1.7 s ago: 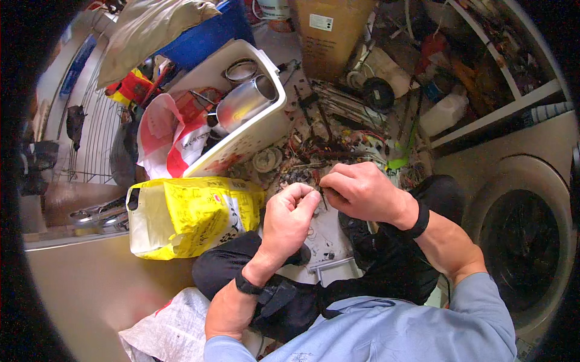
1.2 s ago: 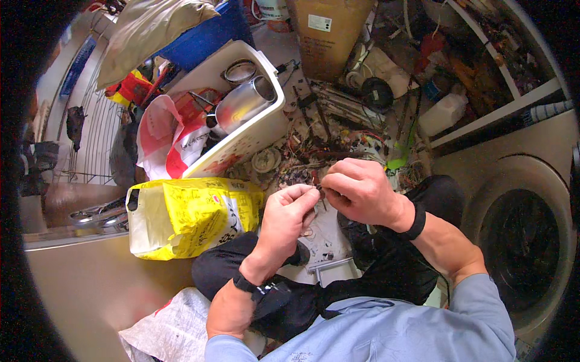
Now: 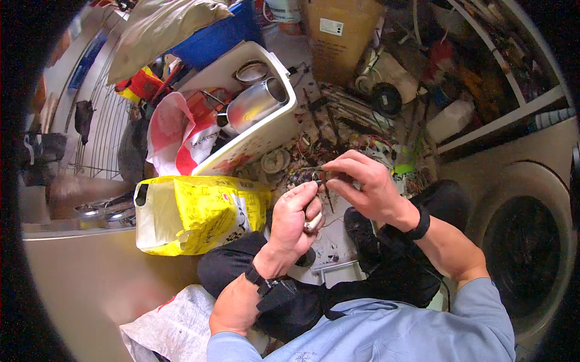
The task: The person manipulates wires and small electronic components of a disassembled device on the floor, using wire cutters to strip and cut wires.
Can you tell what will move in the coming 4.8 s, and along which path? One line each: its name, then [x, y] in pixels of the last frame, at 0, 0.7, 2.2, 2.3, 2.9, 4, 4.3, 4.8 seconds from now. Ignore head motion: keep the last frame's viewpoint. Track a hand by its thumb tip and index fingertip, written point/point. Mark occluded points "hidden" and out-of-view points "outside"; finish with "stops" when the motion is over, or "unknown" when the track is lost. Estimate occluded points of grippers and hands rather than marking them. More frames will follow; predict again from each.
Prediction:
short wire with white plastic end: [314, 215] [318, 223] [331, 200] [330, 200] [324, 200] [329, 181] [329, 182] [325, 198]
left hand: [310, 183]/[320, 189] [319, 188]/[326, 197] [330, 204]/[330, 210] [330, 202]/[330, 208] [323, 190]/[327, 197] [328, 184]/[326, 180] stops
right hand: [333, 183]/[334, 174] [333, 187]/[339, 184] [340, 203]/[337, 195] [338, 201]/[336, 193] [334, 189]/[337, 186] [335, 179]/[339, 182] [338, 177]/[344, 177] [341, 179]/[346, 185]

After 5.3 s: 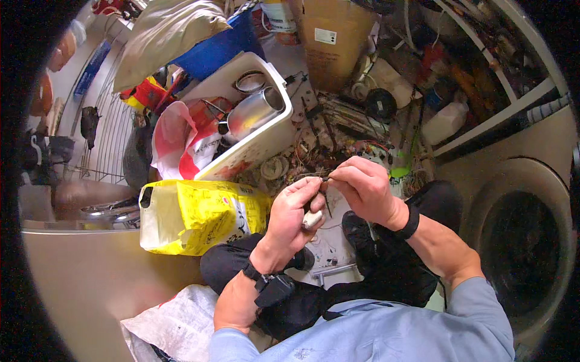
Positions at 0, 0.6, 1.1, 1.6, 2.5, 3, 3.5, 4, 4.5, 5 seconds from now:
short wire with white plastic end: [313, 214] [327, 180] [327, 195] [334, 195] [335, 193] [338, 192] [335, 194] [333, 195] [332, 194] [337, 194]
wooden-handled hammer: hidden hidden [368, 194] [367, 194] [354, 197] [356, 200] [356, 194] [354, 194] [351, 200] [357, 200]
small black and metal connector: [326, 180] [329, 177] [336, 188] [339, 193] [339, 192] [339, 192] [339, 192] [338, 194] hidden hidden
left hand: [315, 179]/[323, 186] [324, 179]/[327, 183] [334, 190]/[334, 193] [334, 193]/[334, 194] [333, 192]/[331, 193] [337, 191]/[335, 190] [335, 194]/[331, 193] [333, 195]/[330, 195] [334, 194]/[331, 192] [338, 194]/[335, 192]
right hand: [334, 182]/[338, 178] [333, 175]/[339, 182] [384, 198]/[387, 195] [366, 207]/[368, 208] [365, 210]/[364, 200] [367, 212]/[368, 205] [365, 207]/[367, 200] [363, 208]/[366, 202] [363, 212]/[365, 206] [367, 208]/[371, 204]

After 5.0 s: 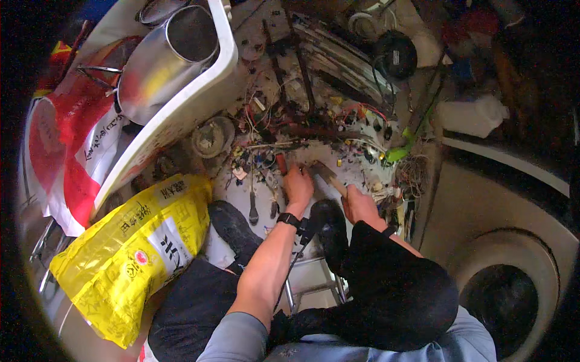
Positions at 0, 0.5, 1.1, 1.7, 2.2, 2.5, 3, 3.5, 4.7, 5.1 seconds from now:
short wire with white plastic end: [304, 168] [300, 170] [299, 168] [304, 174] [334, 326] outside [270, 352] outside outside outside
wooden-handled hammer: [331, 178] [330, 177] [329, 180] [354, 179] outside stops
small black and metal connector: hidden hidden hidden hidden [385, 300] outside [287, 348] outside hidden [326, 342]
left hand: [305, 170]/[301, 165] [299, 169]/[297, 167] [302, 169]/[298, 167] [303, 168]/[302, 166] [357, 311]/[360, 288] outside [265, 354]/[276, 351] outside outside outside/[279, 360]
right hand: [345, 195]/[350, 191] [342, 201]/[349, 196] [342, 200]/[349, 193] [359, 185]/[365, 178] [406, 321]/[399, 279] outside/[352, 354] [302, 354]/[310, 327] outside [343, 328]/[334, 308] [345, 342]/[299, 333]

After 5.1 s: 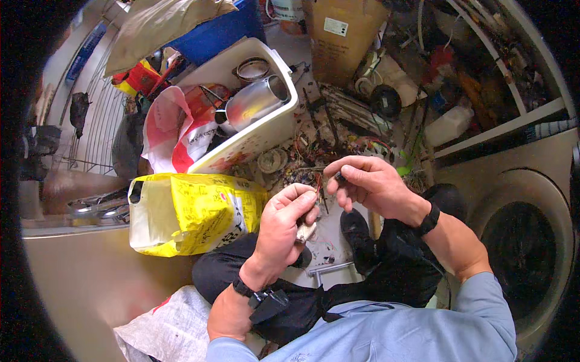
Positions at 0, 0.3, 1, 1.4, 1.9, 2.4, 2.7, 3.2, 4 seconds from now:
short wire with white plastic end: [306, 226] [302, 222] [306, 220] [315, 218] [319, 218] [329, 203] [319, 225] [315, 224] [314, 225]
left hand: [310, 192]/[316, 193] [303, 185]/[309, 189] [305, 185]/[310, 189] [316, 190]/[319, 192] [319, 192]/[323, 195] [330, 202]/[331, 203] [323, 194]/[327, 200] [313, 191]/[319, 195] [308, 191]/[315, 196]
right hand: [346, 166]/[327, 173] [344, 170]/[322, 172] [338, 186]/[328, 182] [327, 196]/[325, 201] [337, 195]/[339, 191] [337, 197]/[340, 192] [336, 183]/[340, 192] [332, 194]/[334, 204] [333, 196]/[329, 192]

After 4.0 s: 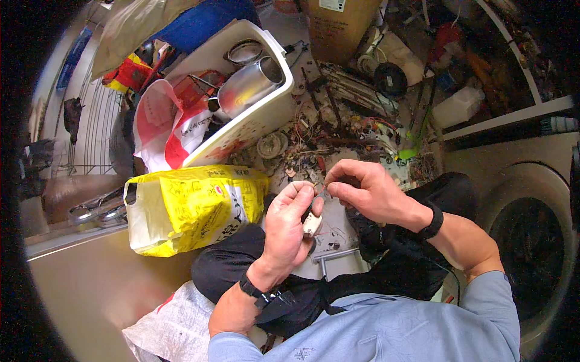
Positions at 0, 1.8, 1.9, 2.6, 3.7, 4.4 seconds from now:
left hand: [305, 185]/[312, 189] [311, 192]/[315, 188] [313, 192]/[317, 189] [309, 188]/[314, 189] [306, 188]/[315, 193] [308, 193]/[319, 199]
right hand: [332, 189]/[328, 184] [331, 192]/[330, 200] [329, 194]/[328, 200] [334, 193]/[331, 195] [333, 189]/[332, 198] [333, 191]/[331, 193]

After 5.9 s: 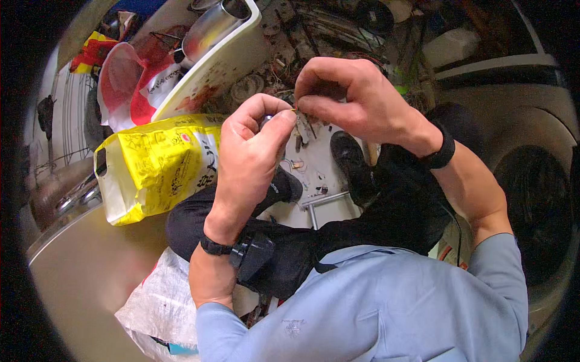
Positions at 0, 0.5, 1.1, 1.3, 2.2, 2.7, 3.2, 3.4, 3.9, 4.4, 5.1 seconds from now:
short wire with white plastic end: [294, 111] [300, 112] [308, 121] [307, 124] [288, 203] [278, 290] [273, 281] [281, 275] [301, 222] [272, 181] [208, 132]
left hand: [291, 113]/[294, 116] [296, 110]/[297, 112] [304, 116]/[307, 122] [305, 125]/[306, 129] [292, 210]/[284, 207] [240, 230]/[261, 237] [243, 224]/[255, 221] [265, 209]/[270, 206] [322, 128]/[333, 134] [286, 96]/[296, 105] [206, 92]/[213, 93]
right hand: [305, 105]/[304, 97] [307, 108]/[308, 102] [320, 112]/[322, 106] [323, 116]/[324, 110] [315, 196]/[299, 196] [268, 221]/[253, 221] [261, 214]/[251, 202] [290, 197]/[278, 181] [366, 135]/[351, 118] [352, 41]/[324, 39] [340, 130]/[341, 124]

